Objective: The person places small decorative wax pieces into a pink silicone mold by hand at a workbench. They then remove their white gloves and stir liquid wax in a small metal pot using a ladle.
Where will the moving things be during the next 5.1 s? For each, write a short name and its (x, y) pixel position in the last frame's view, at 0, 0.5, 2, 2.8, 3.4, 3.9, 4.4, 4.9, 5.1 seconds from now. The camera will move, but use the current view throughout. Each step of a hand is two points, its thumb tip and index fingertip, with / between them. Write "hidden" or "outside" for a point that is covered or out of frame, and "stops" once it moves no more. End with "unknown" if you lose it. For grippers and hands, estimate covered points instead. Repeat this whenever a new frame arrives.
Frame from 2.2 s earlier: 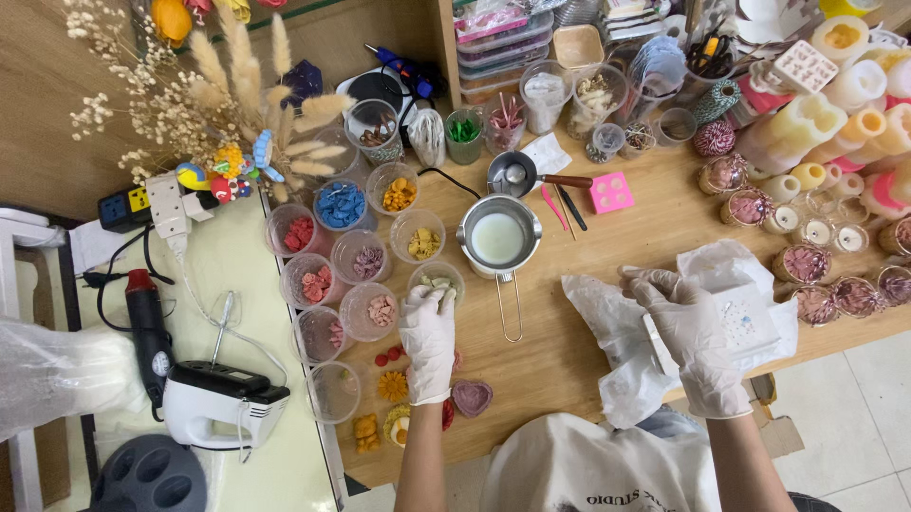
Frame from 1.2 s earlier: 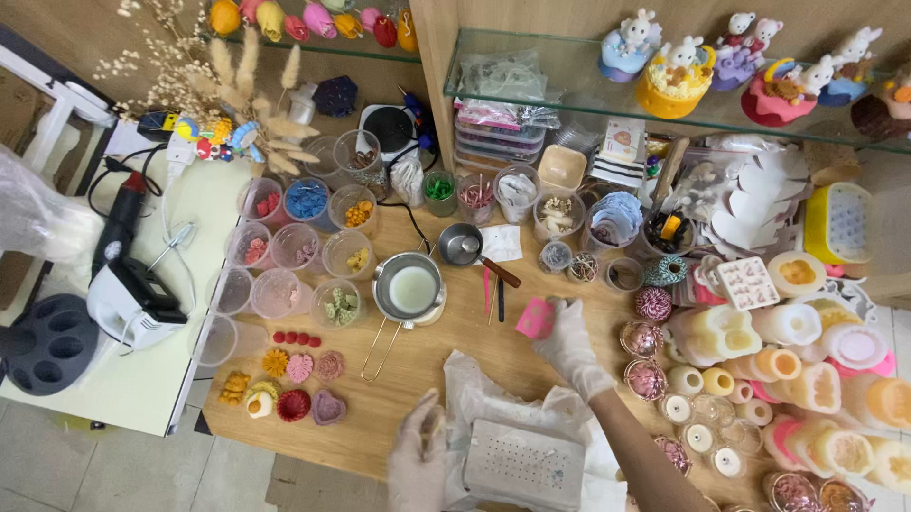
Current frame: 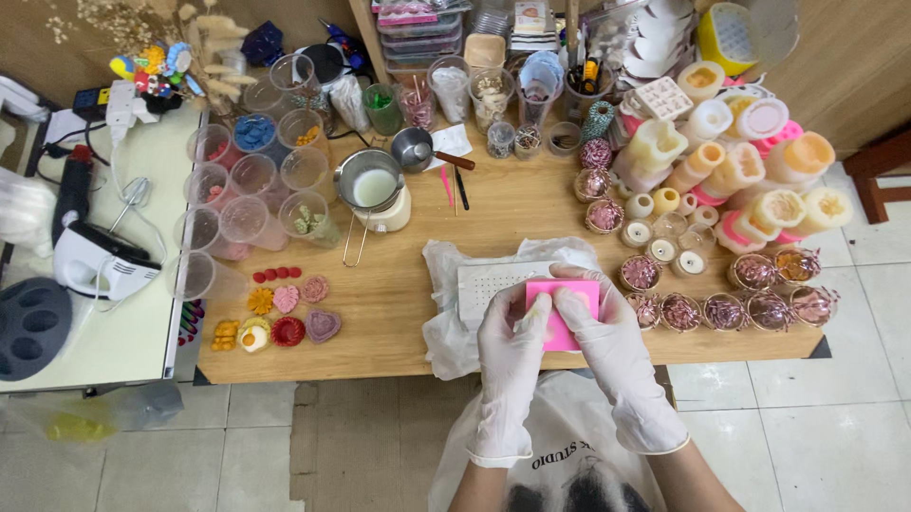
pink silicone mold: (561, 314) (565, 301) (543, 280) (545, 283) (538, 285) (531, 285) (533, 283) (522, 275) (521, 275)
small pale pink wax piece: hidden hidden (556, 269) (558, 271) (553, 271) (546, 272) (546, 269) (538, 265) (535, 264)
left hand: (542, 300)/(538, 290) (532, 280)/(535, 283) (518, 281)/(525, 289) (513, 288)/(521, 290) (510, 289)/(516, 286) (502, 294)/(510, 286) (508, 287)/(518, 295) (501, 285)/(511, 294) (504, 284)/(510, 297)
right hand: (564, 295)/(560, 272) (561, 279)/(553, 275) (545, 284)/(541, 271) (547, 285)/(538, 285) (544, 283)/(535, 286) (538, 286)/(532, 282) (539, 282)/(532, 279) (522, 312)/(528, 268) (525, 313)/(531, 289)

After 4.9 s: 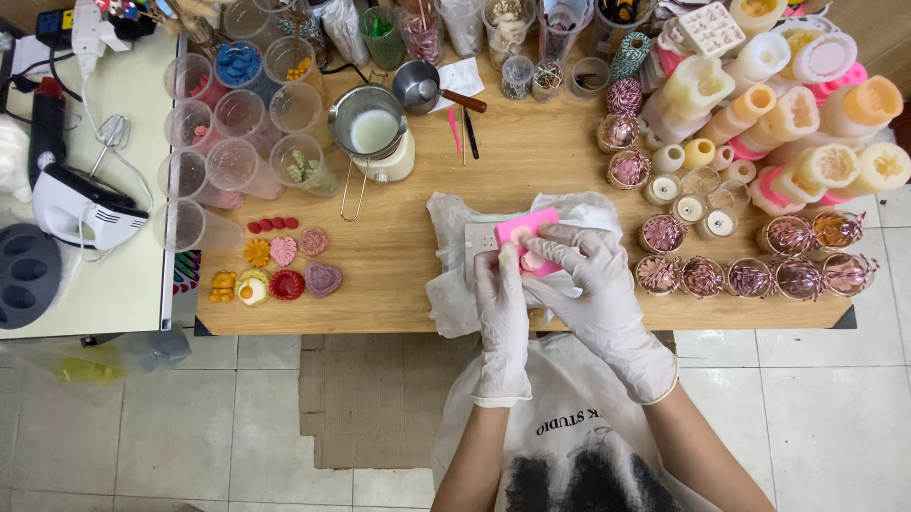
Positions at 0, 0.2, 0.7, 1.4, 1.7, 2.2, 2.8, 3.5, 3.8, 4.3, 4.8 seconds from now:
pink silicone mold: (530, 242) (529, 242) (525, 250) (506, 255) (512, 260) (567, 266) (567, 275) stops
small pale pink wax piece: (532, 260) (536, 263) (579, 270) (583, 232) stops
small pale pink wax piece: (520, 233) (520, 235) (514, 240) (494, 246) (500, 251) (552, 258) (548, 267) (550, 265) (550, 269) stops
small pale pink wax piece: (548, 230) (544, 229) (536, 234) (516, 241) (523, 247) hidden hidden hidden hidden hidden hidden
small pale pink wax piece: hidden hidden (544, 258) (522, 264) (528, 270) hidden hidden hidden hidden hidden hidden
left hand: (506, 251)/(517, 259) (509, 250)/(515, 262) (501, 254)/(511, 257) (484, 258)/(494, 252) (489, 261)/(496, 252) (537, 260)/(547, 256) (526, 256)/(537, 257) (527, 258)/(534, 258) stops
right hand: (527, 283)/(536, 237) (531, 284)/(539, 258) (591, 284)/(575, 253) (577, 249)/(582, 222) (571, 247)/(577, 219) (569, 238)/(553, 230) (570, 260)/(568, 243) (577, 258)/(571, 243) (576, 260)/(573, 242) (576, 259)/(571, 239) (571, 261)/(566, 249)

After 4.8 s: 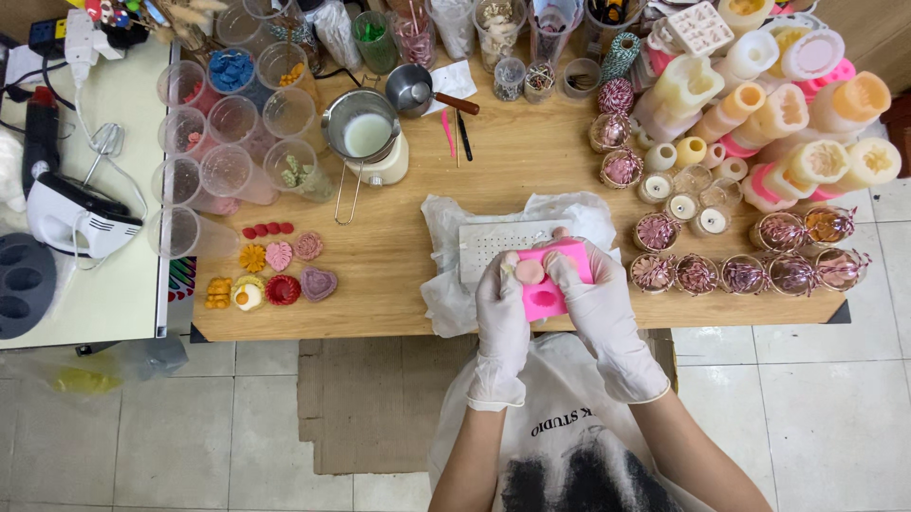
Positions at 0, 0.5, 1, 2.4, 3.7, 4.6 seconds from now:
pink silicone mold: (549, 279) (545, 266) (519, 260) (499, 264) (532, 283) (540, 298)
small pale pink wax piece: (530, 272) (533, 271) (534, 264) (572, 252) hidden hidden
small pale pink wax piece: hidden hidden hidden (503, 246) hidden (535, 280)
left hand: (512, 264)/(525, 257) (509, 256)/(524, 251) (502, 255)/(503, 262) (457, 256)/(467, 255) (514, 264)/(516, 255) (512, 267)/(515, 263)
right hand: (554, 260)/(550, 248) (554, 254)/(545, 235) (530, 285)/(534, 255) (563, 261)/(590, 231) (548, 256)/(539, 251) (553, 269)/(549, 261)

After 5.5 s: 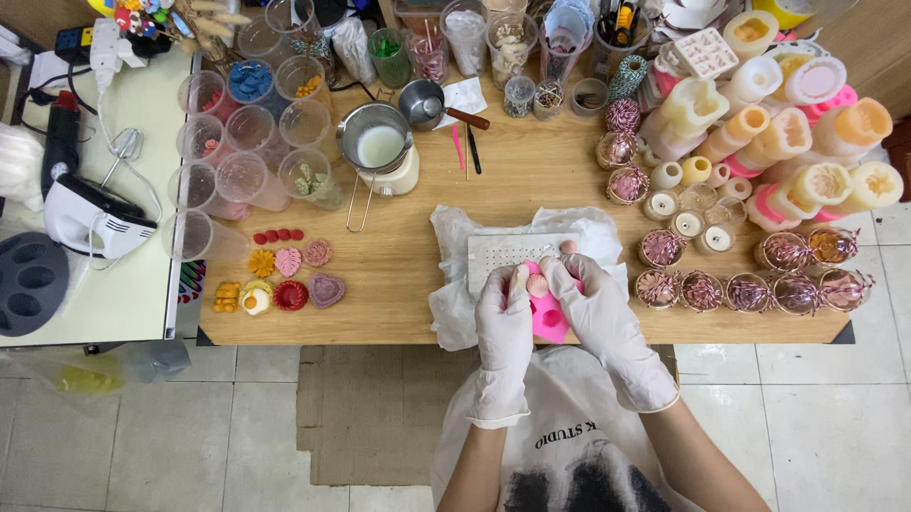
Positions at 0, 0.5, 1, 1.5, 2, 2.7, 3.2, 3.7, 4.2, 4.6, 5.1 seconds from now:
pink silicone mold: (545, 303) (541, 293) (503, 290) (487, 293) (493, 295) (527, 313) (533, 322) (533, 317) (531, 307) (528, 310) (512, 304)
small pale pink wax piece: (537, 284) (537, 280) (600, 274) (560, 259) stops
small pale pink wax piece: hidden hidden (515, 278) (496, 282) (502, 284) (514, 294) (524, 302) (527, 296) (517, 294) (528, 297) (572, 286)
left hand: (520, 273)/(525, 275) (514, 270)/(520, 276) (479, 272)/(485, 282) (459, 275)/(469, 285) (465, 280)/(475, 283) (509, 284)/(513, 291) (506, 285)/(513, 298) (513, 278)/(517, 298) (499, 277)/(512, 292) (499, 280)/(506, 288) (484, 281)/(497, 289)
right hand: (550, 270)/(552, 279) (536, 305)/(542, 256) (597, 286)/(597, 267) (562, 265)/(567, 251) (551, 268)/(555, 238) (532, 287)/(522, 280) (544, 290)/(531, 293) (545, 287)/(534, 287) (541, 286)/(543, 252) (531, 312)/(540, 279) (567, 295)/(575, 276)

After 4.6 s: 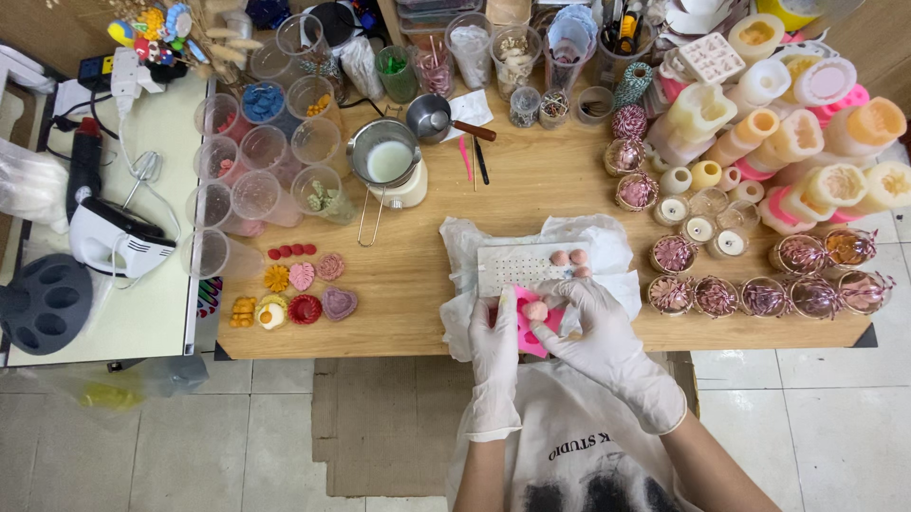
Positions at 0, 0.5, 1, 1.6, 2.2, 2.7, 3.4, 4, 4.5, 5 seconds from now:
pink silicone mold: (535, 323) (519, 317) (492, 325) (498, 329) (498, 322) (581, 307) (735, 217) (720, 52) (735, 54) (735, 54)
small pale pink wax piece: (535, 310) (579, 297) (575, 293) (560, 283) (571, 284) (571, 284) (571, 284) (571, 284) (571, 284) hidden
left hand: (506, 294)/(513, 300) (491, 295)/(503, 301) (461, 303)/(476, 307) (469, 306)/(478, 308) (464, 301)/(478, 298) (543, 291)/(558, 281) (636, 286)/(630, 266) (554, 297)/(538, 268) (584, 281)/(578, 227) (568, 284)/(567, 253)
right hand: (538, 327)/(546, 294) (574, 308)/(581, 289) (570, 299)/(578, 280) (560, 292)/(567, 281) (586, 288)/(592, 262) (584, 347)/(635, 248) (744, 240)/(772, 184) (710, 70)/(753, 25) (623, 270)/(601, 210) (583, 290)/(579, 250)

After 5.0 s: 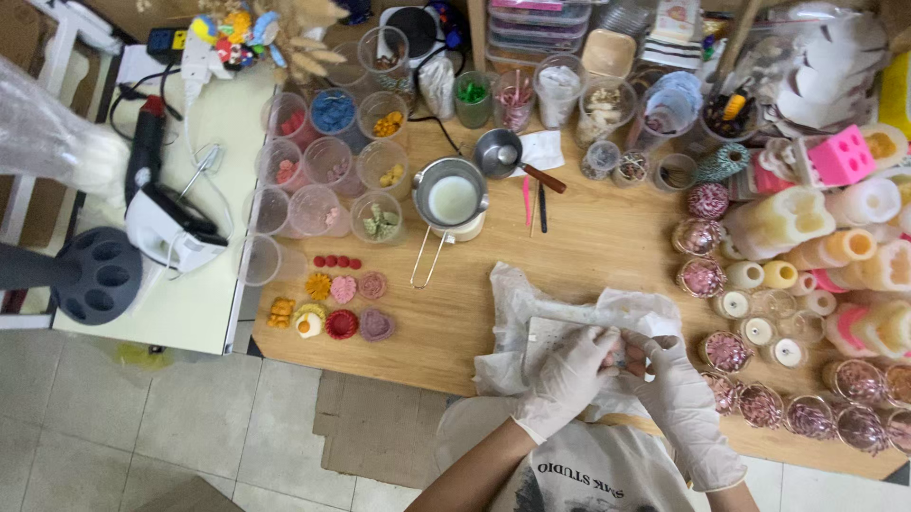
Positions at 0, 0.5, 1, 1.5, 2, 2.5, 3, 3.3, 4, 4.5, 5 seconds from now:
small pale pink wax piece: (635, 351) (555, 359) (478, 366) (414, 363) (392, 362) (372, 361) (353, 360) (349, 363) hidden hidden hidden
small pale pink wax piece: (635, 368) (557, 378) (481, 387) (420, 381) (345, 368) (343, 363) (341, 358) (339, 360) (328, 359) stops
small pale pink wax piece: (597, 344) (583, 343) (399, 361) (341, 387) (335, 376) (329, 366) (323, 356) (323, 357) (317, 356) stops
left hand: (613, 373)/(618, 340) (586, 359)/(579, 341) (391, 372)/(391, 356) (323, 380)/(325, 374) (310, 368)/(312, 348) (318, 366)/(324, 345) (305, 364)/(297, 346) (313, 369)/(300, 348) (305, 365)/(297, 347) stops
right hand: (624, 378)/(630, 336) (616, 353)/(622, 331) (476, 372)/(475, 362) (407, 374)/(403, 361) (337, 376)/(339, 358) (338, 370)/(340, 356) (339, 368)/(348, 349) (331, 371)/(338, 351) (313, 366)/(324, 350) (310, 366)/(320, 346) (318, 371)/(329, 350)

